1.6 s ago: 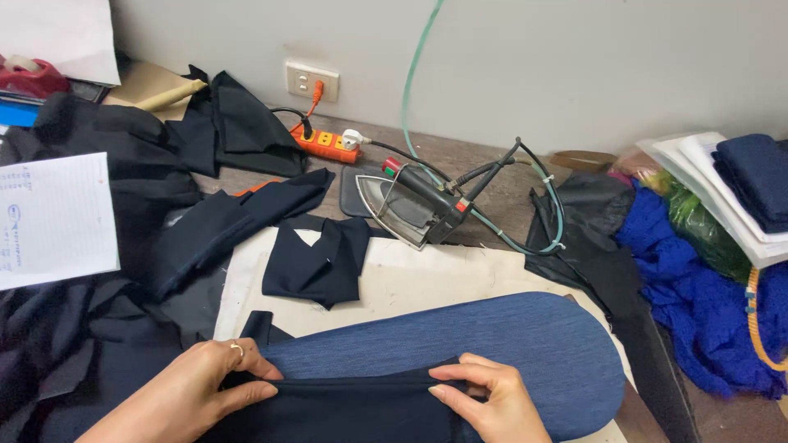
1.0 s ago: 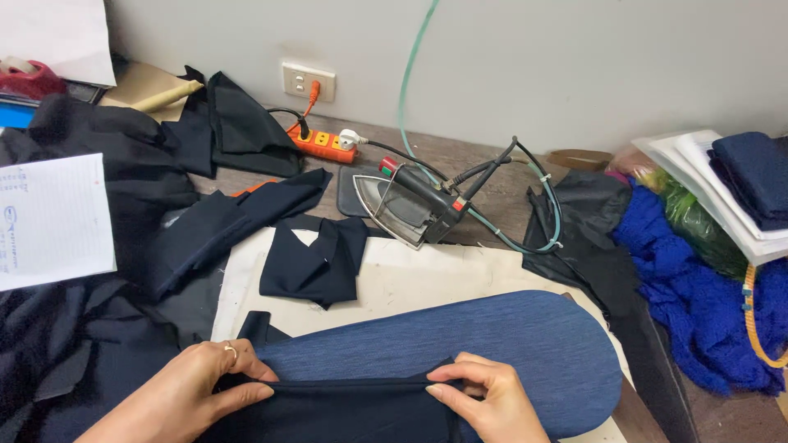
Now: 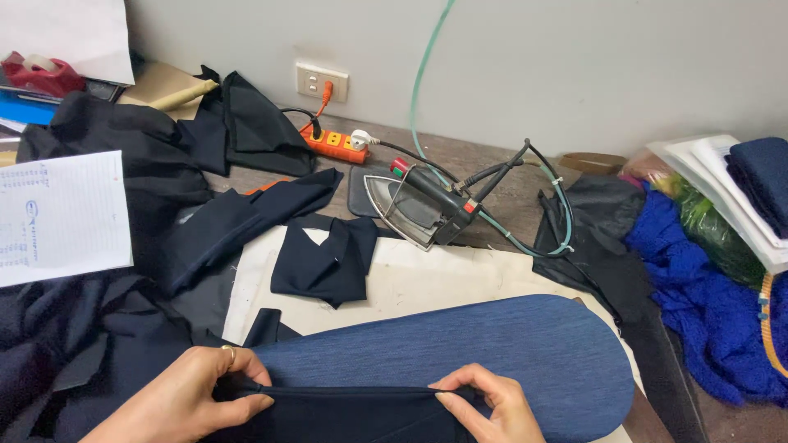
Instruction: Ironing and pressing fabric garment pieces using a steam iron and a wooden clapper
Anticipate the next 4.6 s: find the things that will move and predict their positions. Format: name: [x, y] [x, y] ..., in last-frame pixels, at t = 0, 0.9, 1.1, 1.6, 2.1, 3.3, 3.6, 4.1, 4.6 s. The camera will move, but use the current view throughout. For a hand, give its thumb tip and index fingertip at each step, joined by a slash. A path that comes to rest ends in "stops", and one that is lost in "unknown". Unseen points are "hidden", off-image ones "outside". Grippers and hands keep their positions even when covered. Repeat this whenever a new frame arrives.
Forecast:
dark navy fabric sleeve piece: [348, 417] [349, 414] [350, 412] [351, 413] [350, 414] [349, 421] [351, 421] [356, 437] [352, 409]
left hand: [266, 402]/[264, 398] [272, 401]/[277, 364] [273, 397]/[259, 388] [272, 394]/[259, 379] [265, 395]/[258, 394] [267, 402]/[256, 401] [264, 403]/[271, 389] outside [285, 378]/[263, 380]
right hand: [440, 393]/[435, 390] [440, 392]/[442, 392] [441, 393]/[444, 391] [441, 395]/[442, 392] [442, 394]/[442, 393] [446, 391]/[447, 389] [449, 388]/[449, 386] [447, 416]/[455, 416] [446, 375]/[456, 387]

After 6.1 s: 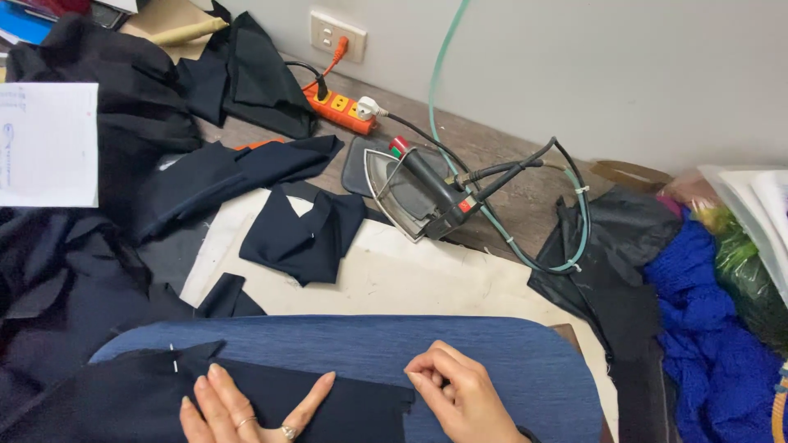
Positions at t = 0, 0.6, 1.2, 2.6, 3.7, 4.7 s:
dark navy fabric sleeve piece: [252, 404] [240, 408] [183, 410] stops
steam iron with red button: [419, 194] [420, 198] [416, 198] [436, 378] [347, 368] [310, 359]
left hand: [333, 372]/[217, 371] [225, 383]/[221, 374] [336, 370]/[218, 371] outside/[248, 375] [235, 404]/[200, 366] [198, 390]/[184, 374]
right hand: [412, 372]/[407, 379] [453, 213]/[455, 187] [396, 164]/[413, 181] [429, 414]/[459, 365] [297, 392]/[353, 340] [242, 388]/[310, 327]

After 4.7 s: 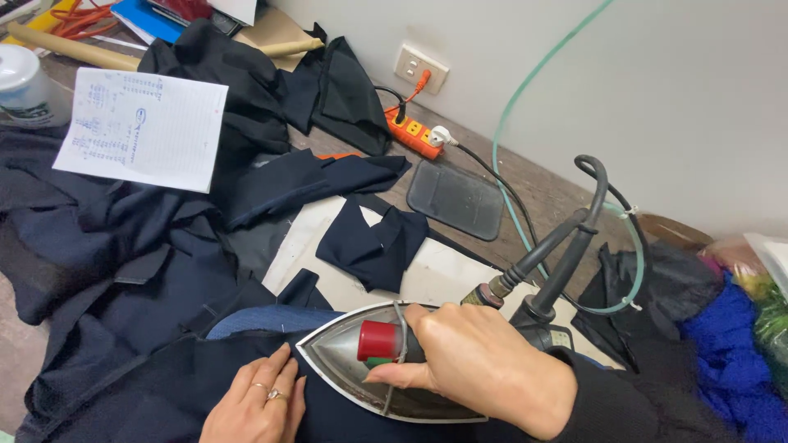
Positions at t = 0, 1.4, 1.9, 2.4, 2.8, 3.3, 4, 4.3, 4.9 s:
steam iron with red button: [400, 363] [524, 272] [469, 208] [494, 226] stops
dark wooden clapper: hidden hidden hidden [616, 423] [653, 414] [475, 402] [625, 389] outside outside
right hand: [371, 379]/[424, 334] [515, 232]/[553, 250] [462, 184]/[480, 201] outside/[633, 428] outside/[671, 434] [433, 418]/[451, 353] [575, 400]/[593, 361] outside [623, 410]/[619, 396]

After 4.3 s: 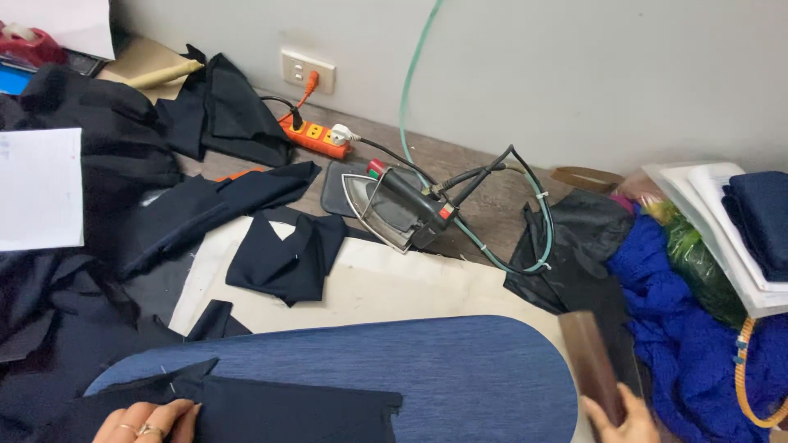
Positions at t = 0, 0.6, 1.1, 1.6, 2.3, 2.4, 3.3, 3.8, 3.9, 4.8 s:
dark navy fabric sleeve piece: [240, 411] [240, 411] [254, 416] [259, 439] [363, 270] [347, 339] [337, 303] [328, 353] [343, 342] [330, 366]
dark wooden clapper: [597, 375] outside stops
left hand: [191, 398]/[188, 401] [179, 398]/[183, 388] [176, 409]/[171, 377] outside outside/[136, 404] outside [206, 363]/[230, 355] [239, 404]/[254, 385] [247, 368]/[260, 343] outside/[249, 432]
right hand: [584, 404]/[620, 385] [527, 361]/[524, 348] [363, 419]/[369, 408] outside outside outside [520, 400]/[517, 400] [475, 407]/[462, 397] [488, 366]/[478, 353] outside

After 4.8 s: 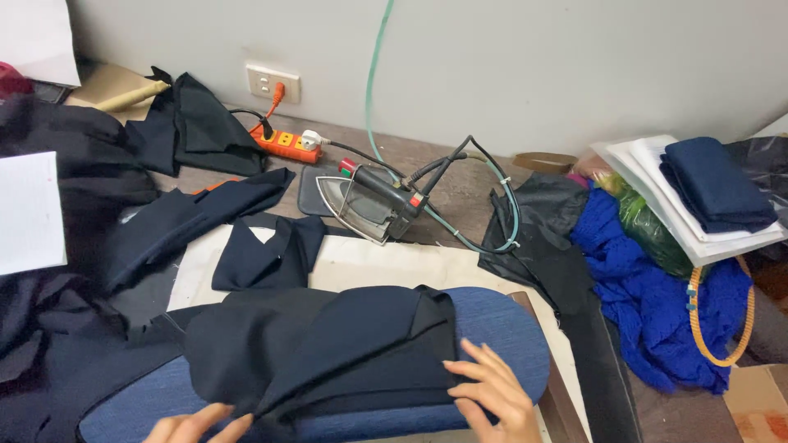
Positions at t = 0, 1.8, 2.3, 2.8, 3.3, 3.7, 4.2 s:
steam iron with red button: [372, 204] [372, 204] [357, 202] [409, 206] [495, 423] [478, 430] [410, 424]
right hand: [460, 395]/[451, 399] [434, 245]/[434, 238] [345, 182]/[351, 191] [418, 181]/[452, 203] [511, 431]/[511, 413] outside/[514, 442] outside/[446, 432]

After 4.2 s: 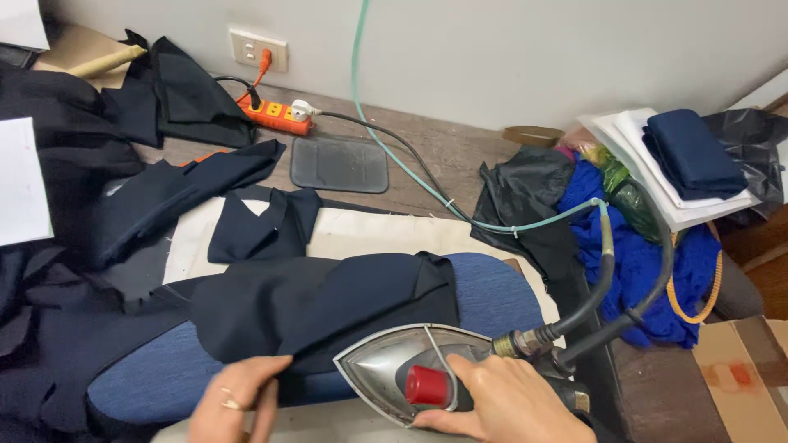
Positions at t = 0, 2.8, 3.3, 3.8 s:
dark navy fabric sleeve piece: [320, 314] [304, 335] stops
steam iron with red button: [425, 375] [360, 167] [368, 176] [368, 176]
dark wooden clapper: [523, 277] [523, 277] [523, 277] [535, 308]
right hand: [419, 424]/[457, 381] [340, 140]/[364, 146] [503, 198]/[501, 195] [536, 332]/[544, 317]

